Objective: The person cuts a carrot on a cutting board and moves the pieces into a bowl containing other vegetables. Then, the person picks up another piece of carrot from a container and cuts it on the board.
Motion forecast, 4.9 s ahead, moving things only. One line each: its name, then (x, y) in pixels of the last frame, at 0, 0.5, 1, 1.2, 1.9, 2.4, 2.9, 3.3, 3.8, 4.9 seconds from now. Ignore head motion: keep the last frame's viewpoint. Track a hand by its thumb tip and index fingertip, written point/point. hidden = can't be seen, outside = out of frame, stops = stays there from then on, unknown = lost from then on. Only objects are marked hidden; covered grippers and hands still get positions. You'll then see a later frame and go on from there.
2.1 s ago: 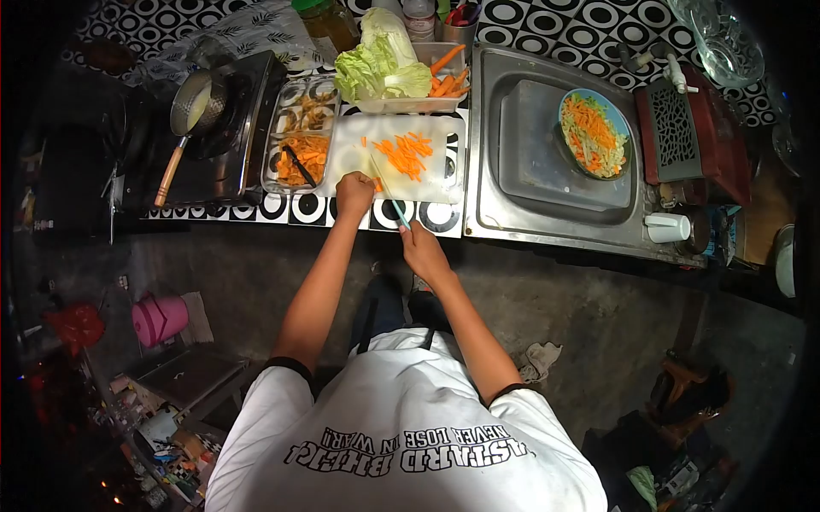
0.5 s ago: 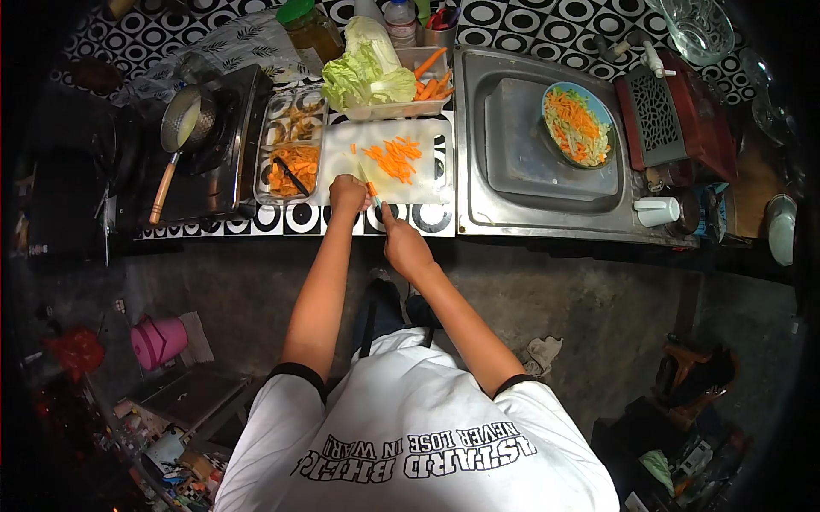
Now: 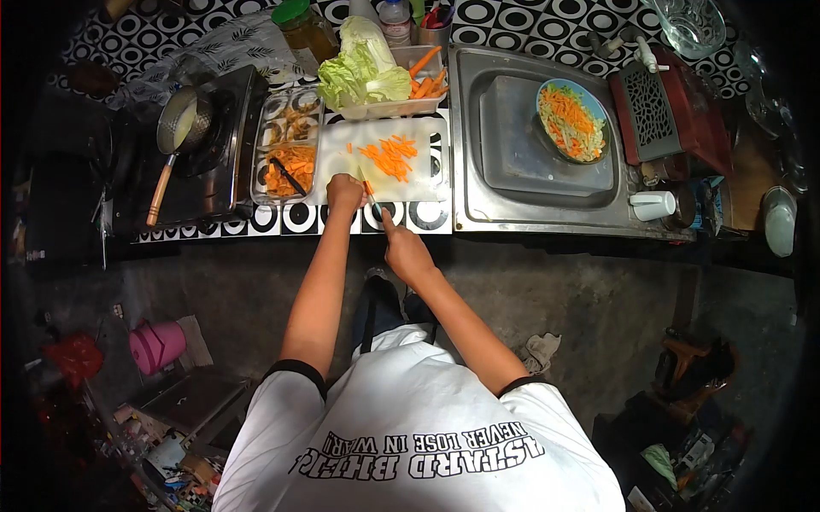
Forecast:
knife with teal handle: (372, 198) (378, 206) (376, 205) (374, 199) (364, 187) (384, 174) (397, 181) (396, 174) (416, 175) (419, 209)
short carrot piece: (366, 188) (367, 188) (367, 189) (366, 188) (367, 184) (369, 182) (373, 181) (377, 180) (384, 184) (388, 194)
left hand: (355, 186)/(361, 188) (362, 186)/(361, 184) (357, 187)/(361, 186) (361, 187)/(360, 188) (366, 187)/(362, 185) (348, 166)/(351, 157) (369, 181)/(368, 181) (376, 188)/(374, 183) (383, 190)/(381, 185) (380, 193)/(380, 197)
right hand: (394, 243)/(388, 210) (404, 258)/(395, 222) (404, 258)/(393, 220) (401, 251)/(391, 213) (386, 223)/(382, 197) (403, 216)/(400, 190) (409, 230)/(411, 205) (413, 218)/(411, 191) (444, 212)/(437, 187) (445, 236)/(436, 221)

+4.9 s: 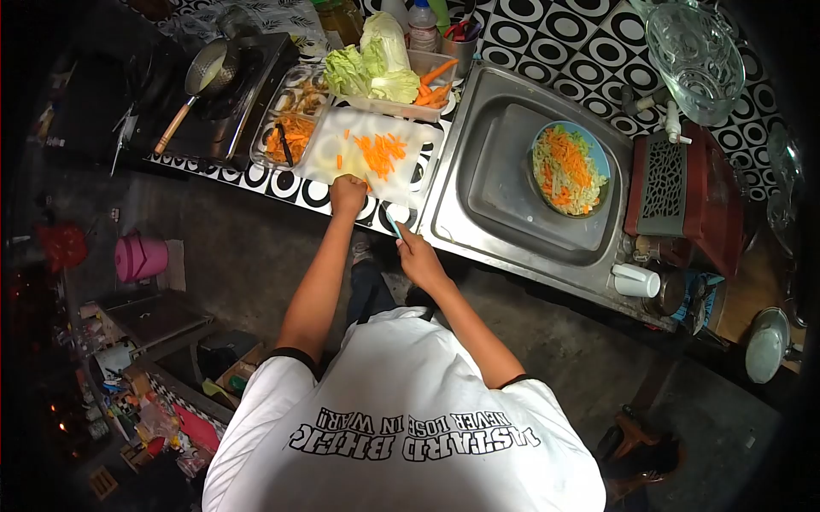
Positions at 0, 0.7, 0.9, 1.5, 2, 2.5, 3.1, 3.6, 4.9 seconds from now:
right hand: (400, 242)/(398, 226) (403, 247)/(395, 216) (402, 253)/(394, 217) (399, 255)/(393, 219) (401, 260)/(394, 223) (404, 261)/(394, 225) (401, 255)/(390, 219) (399, 255)/(389, 218) (395, 250)/(386, 213)

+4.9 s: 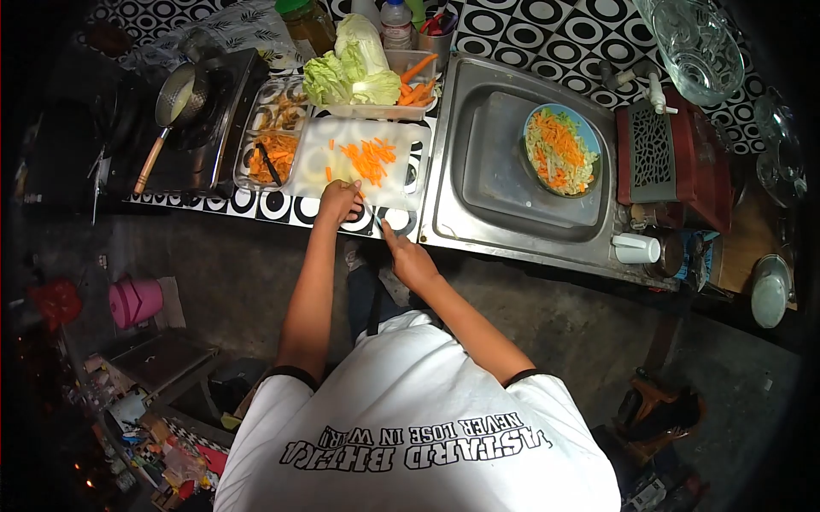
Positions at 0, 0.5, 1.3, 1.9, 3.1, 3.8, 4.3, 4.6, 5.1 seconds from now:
knife with teal handle: (372, 210) (370, 208) (369, 198) (374, 205) (382, 196) (375, 208) (370, 218) (364, 219) (351, 208)
left hand: (359, 180)/(358, 194) (361, 182)/(356, 189) (350, 194)/(348, 188) (351, 192)/(350, 187) (353, 190)/(369, 180) (348, 185)/(343, 177) (340, 178)/(347, 178) (343, 181)/(342, 182) (344, 182)/(345, 186)
right hand: (400, 256)/(386, 220) (400, 258)/(386, 221) (389, 236)/(384, 209) (399, 244)/(394, 218) (412, 229)/(398, 203) (383, 253)/(389, 230) (376, 263)/(383, 242) (369, 259)/(374, 241) (357, 245)/(362, 229)

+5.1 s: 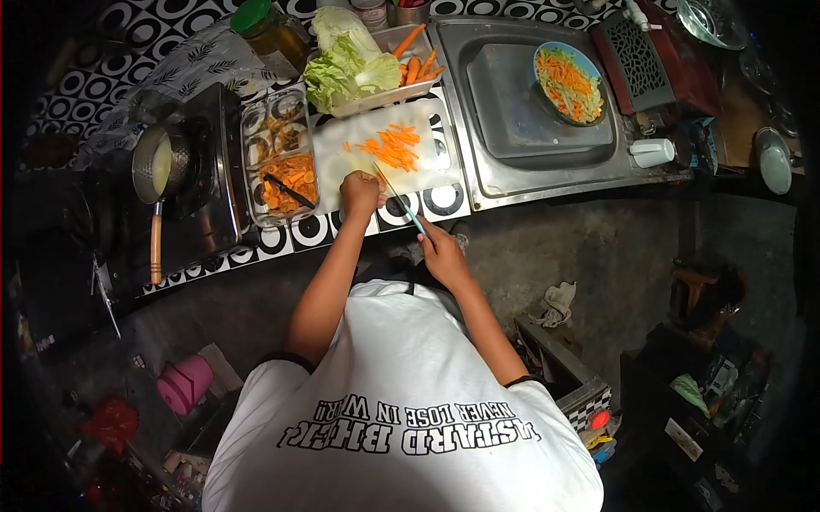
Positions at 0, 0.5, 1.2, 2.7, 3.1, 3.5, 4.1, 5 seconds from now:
knife with teal handle: (401, 202) (399, 200) (399, 203) (395, 199) (395, 197) (385, 186) (370, 176) (354, 166)
left hand: (375, 180)/(378, 183) (375, 179)/(379, 182) (379, 165)/(380, 182) (377, 166)/(376, 175) (373, 161)/(378, 176) (369, 173)/(377, 177) (374, 191)/(378, 180) (392, 197)/(378, 184)
right hand: (422, 236)/(419, 219) (422, 237)/(417, 219) (425, 244)/(416, 213) (420, 241)/(414, 213) (419, 228)/(413, 204) (416, 222)/(405, 198) (410, 208)/(394, 181) (398, 195)/(380, 171)

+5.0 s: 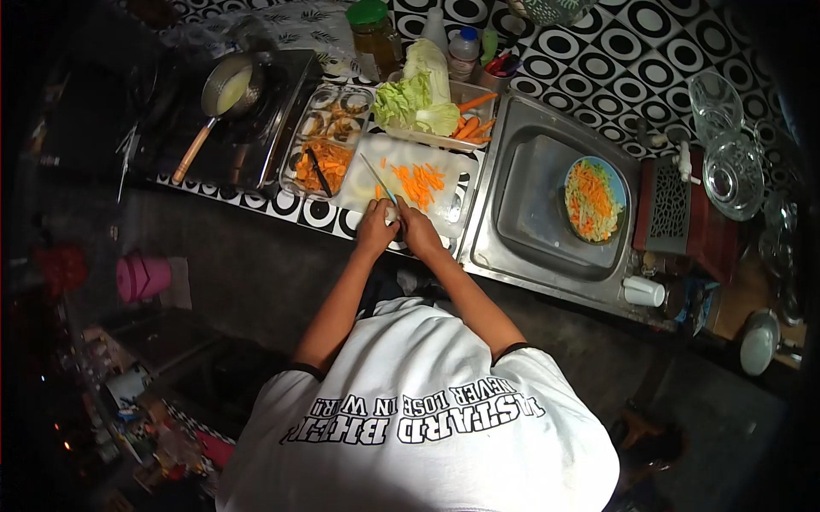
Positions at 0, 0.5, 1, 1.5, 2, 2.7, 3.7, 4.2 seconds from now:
knife with teal handle: (381, 182) (412, 193) (418, 241) (418, 224) (410, 227) (390, 215) stops
left hand: (397, 222)/(391, 206) (407, 216)/(399, 205) (356, 209)/(355, 199) (379, 194)/(373, 187) (375, 196)/(376, 190) (379, 203)/(379, 205) stops
right hand: (403, 224)/(399, 197) (435, 232)/(432, 210) (445, 268)/(438, 247) (440, 263)/(439, 240) (417, 270)/(422, 248) (404, 256)/(405, 231) (403, 248)/(404, 225) (404, 251)/(407, 244)

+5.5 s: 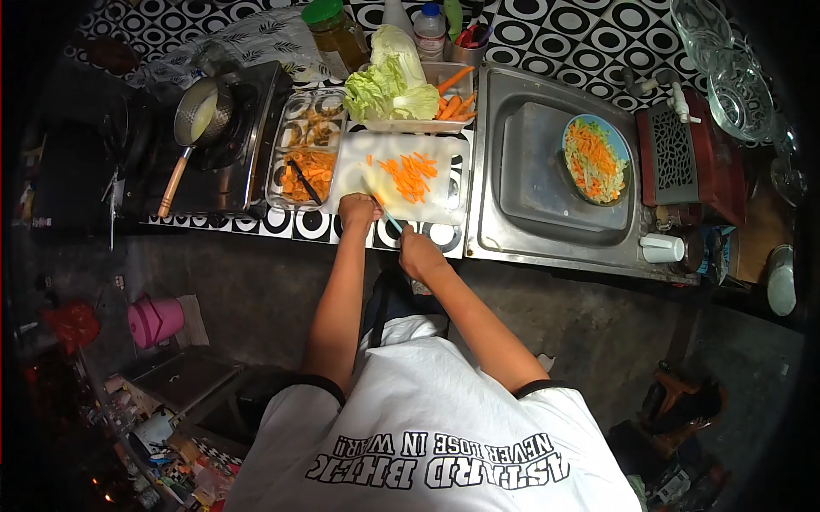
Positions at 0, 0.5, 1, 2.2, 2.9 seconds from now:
left hand: (368, 201)/(374, 201) (370, 199)/(375, 198) (373, 185)/(375, 198) (372, 184)/(373, 193) (388, 203)/(380, 192)
right hand: (403, 251)/(409, 239) (403, 242)/(411, 240) (403, 242)/(411, 241) (399, 239)/(408, 239) (409, 235)/(419, 238)

